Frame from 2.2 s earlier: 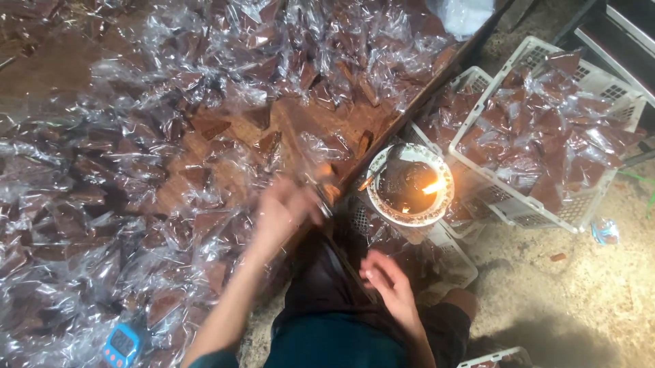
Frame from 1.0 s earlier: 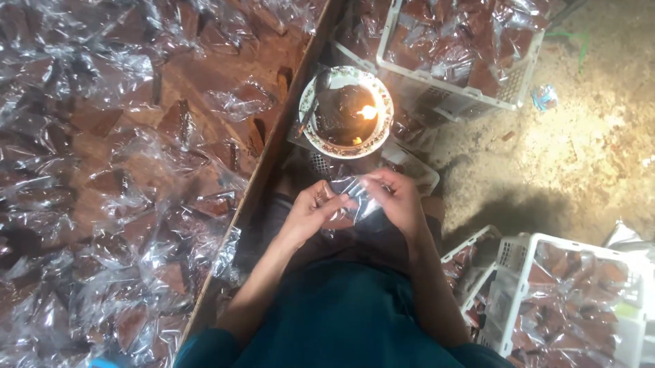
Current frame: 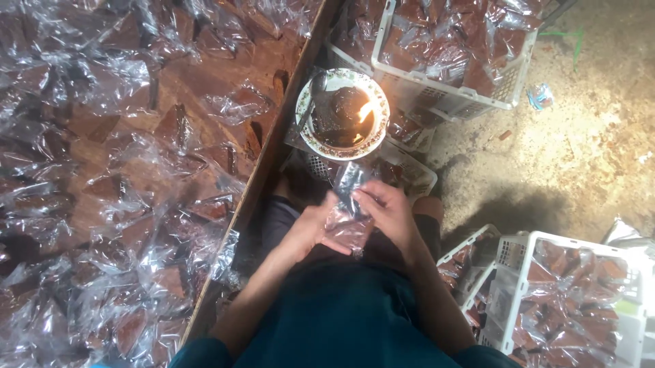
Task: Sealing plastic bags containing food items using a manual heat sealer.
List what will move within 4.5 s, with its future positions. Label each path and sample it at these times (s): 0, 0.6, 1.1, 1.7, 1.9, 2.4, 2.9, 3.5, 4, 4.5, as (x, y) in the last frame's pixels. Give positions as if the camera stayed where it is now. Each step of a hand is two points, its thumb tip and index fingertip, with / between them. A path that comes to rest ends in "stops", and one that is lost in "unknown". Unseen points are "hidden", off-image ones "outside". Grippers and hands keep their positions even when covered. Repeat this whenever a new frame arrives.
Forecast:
brown wedge in clear plastic bag: (349, 217) (340, 211) (348, 195) (357, 163) (359, 156) (349, 176) (346, 185) hidden hidden hidden
brown wedge in clear plastic bag: (241, 104) (241, 104) (241, 104) (241, 104) (241, 104) (241, 104) (241, 104) (341, 184) (329, 183) (340, 215)
left hand: (339, 188)/(351, 212) (348, 209)/(348, 201) (343, 187)/(347, 189) (329, 168)/(342, 171) (344, 177)/(358, 182) (336, 165)/(346, 161) (236, 122)/(206, 108) (312, 158)/(325, 147) (333, 179)/(334, 176) (327, 178)/(338, 209)
right hand: (354, 195)/(354, 195) (362, 200)/(355, 196) (355, 175)/(346, 177) (357, 145)/(351, 149) (360, 137)/(354, 144) (354, 159)/(362, 135) (362, 211)/(366, 189) (342, 196)/(344, 190) (371, 166)/(379, 151) (353, 187)/(340, 188)

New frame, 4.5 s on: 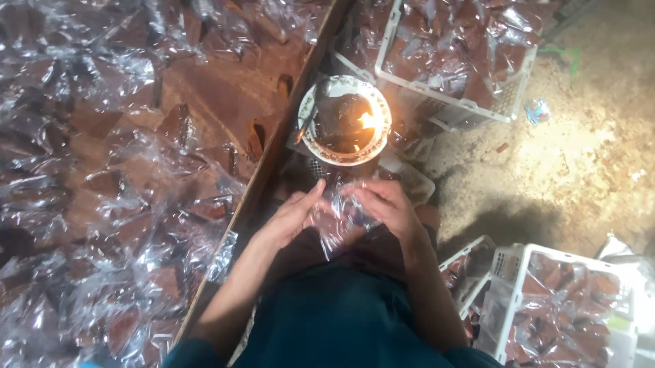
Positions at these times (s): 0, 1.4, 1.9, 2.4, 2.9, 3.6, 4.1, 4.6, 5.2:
brown wedge in clear plastic bag: (341, 217) (355, 190) (357, 169) (351, 183) (349, 189) hidden hidden hidden hidden
brown wedge in clear plastic bag: (217, 160) (217, 160) (217, 160) (217, 160) (217, 160) (229, 168) (296, 179) (335, 198) (332, 225)
left hand: (329, 180)/(339, 212) (340, 177)/(350, 186) (322, 161)/(337, 167) (339, 180)/(348, 177) (301, 190)/(303, 174) (242, 192)/(233, 149) (303, 188)/(295, 181) (331, 198)/(337, 195) (335, 226)/(336, 225)
right hand: (355, 189)/(342, 190) (357, 171)/(348, 168) (362, 151)/(355, 155) (343, 174)/(338, 165) (355, 199)/(364, 185) (330, 221)/(324, 212) (322, 185)/(319, 184) (383, 164)/(392, 157) (356, 210)/(341, 187)

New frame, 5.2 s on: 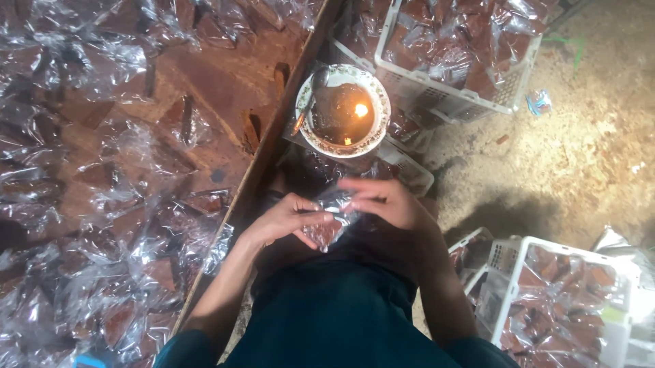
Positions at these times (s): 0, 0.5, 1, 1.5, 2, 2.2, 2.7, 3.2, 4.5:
brown wedge in clear plastic bag: (330, 222) (325, 182) (360, 158) (346, 190) (345, 180) hidden hidden hidden hidden
brown wedge in clear plastic bag: (181, 120) (181, 120) (181, 120) (181, 120) (180, 128) (186, 128) (333, 260) (330, 211) (357, 157)
left hand: (332, 223)/(333, 221) (316, 175)/(321, 173) (345, 182)/(361, 186) (336, 184)/(340, 176) (195, 138)/(174, 126) (216, 127)/(187, 130) (268, 155)/(312, 162) (337, 210)/(340, 205) (336, 175)/(363, 189)
right hand: (353, 207)/(338, 183) (352, 182)/(344, 163) (362, 135)/(358, 141) (349, 173)/(347, 171) (353, 213)/(352, 203) (339, 214)/(338, 203) (346, 218)/(346, 227) (360, 173)/(354, 155) (362, 126)/(355, 131)

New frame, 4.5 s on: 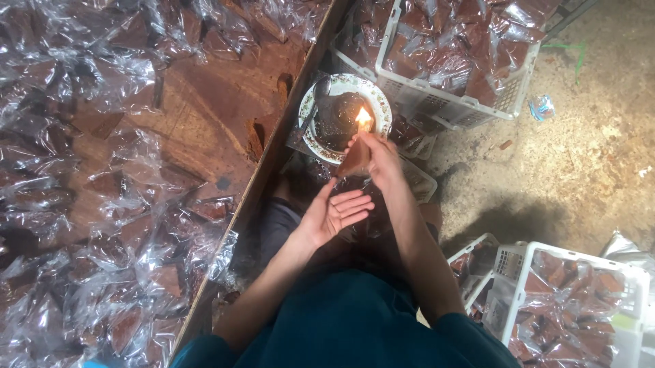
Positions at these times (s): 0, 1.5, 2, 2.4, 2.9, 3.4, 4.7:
brown wedge in clear plastic bag: (176, 179) (224, 167) (343, 197) (338, 190) (346, 195) (340, 186) (346, 218)
left hand: (336, 178)/(363, 192) (234, 178)/(211, 150) (323, 188)/(309, 153) (328, 186)/(331, 185) (342, 204)/(336, 192) (332, 180)/(321, 184) (354, 228)/(352, 227)
right hand: (361, 129)/(354, 134) (350, 221)/(348, 221) (317, 206)/(314, 217) (359, 188)/(390, 148) (370, 178)/(377, 182) (358, 188)/(361, 198) (365, 197)/(367, 159)

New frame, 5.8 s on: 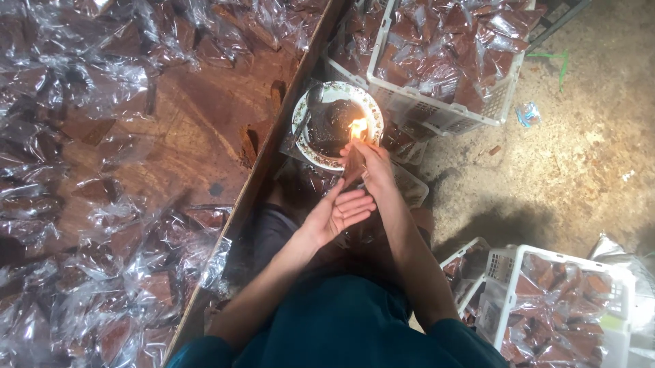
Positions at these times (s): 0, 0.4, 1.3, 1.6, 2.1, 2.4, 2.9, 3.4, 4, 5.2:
brown wedge in clear plastic bag: (354, 164) (344, 193) hidden hidden hidden hidden hidden hidden hidden hidden
bunch of bagged brown wedges: (108, 212) (108, 212) (96, 224) (145, 129) (112, 98) (112, 98) (112, 98) hidden hidden hidden
heap of bagged brown wedges: hidden hidden hidden hidden hidden hidden hidden (82, 95) (74, 90) (105, 131)
left hand: (344, 179)/(364, 192) (336, 185)/(339, 180) (124, 184)/(107, 192) (162, 131)/(167, 122) (35, 93)/(36, 89) (15, 86)/(12, 78) (36, 69)/(31, 53) (52, 102)/(31, 78) (84, 98)/(18, 77) (343, 252)/(341, 241)
right hand: (354, 140)/(346, 146) (341, 170)/(340, 159) (344, 230)/(342, 229) (333, 233)/(333, 231) (390, 241)/(394, 235) (471, 293)/(467, 285) (449, 335)/(448, 341) (450, 298)/(454, 300) (387, 265)/(394, 259) (340, 214)/(336, 224)

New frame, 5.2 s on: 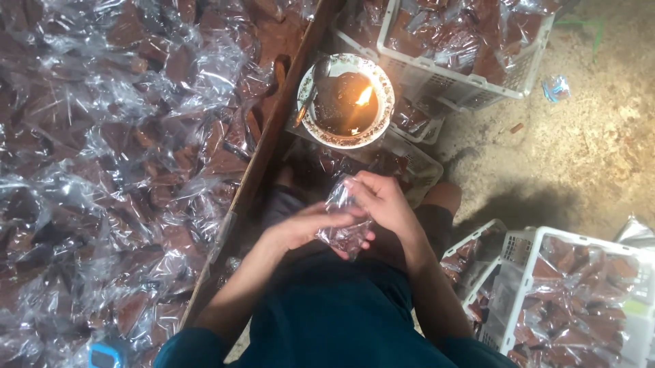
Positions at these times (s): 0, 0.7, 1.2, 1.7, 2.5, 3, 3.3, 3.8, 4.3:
brown wedge in clear plastic bag: (346, 220) (352, 201) (340, 199) (350, 185) (346, 160) (371, 187) hidden hidden hidden
brown wedge in clear plastic bag: hidden hidden hidden hidden (241, 88) (241, 88) (241, 84) (342, 175) (351, 230)
left hand: (357, 218)/(355, 209) (352, 213)/(353, 208) (340, 193)/(341, 181) (337, 173)/(350, 176) (331, 162)/(344, 163) (292, 127)/(296, 120) (260, 96)/(258, 73) (335, 144)/(338, 174) (358, 194)/(368, 202)
right hand: (354, 180)/(350, 190) (390, 191)/(392, 181) (365, 181)/(367, 184) (350, 169)/(344, 168) (344, 147)/(343, 147) (369, 179)/(378, 164) (359, 203)/(362, 192) (345, 181)/(362, 152) (369, 161)/(366, 160)

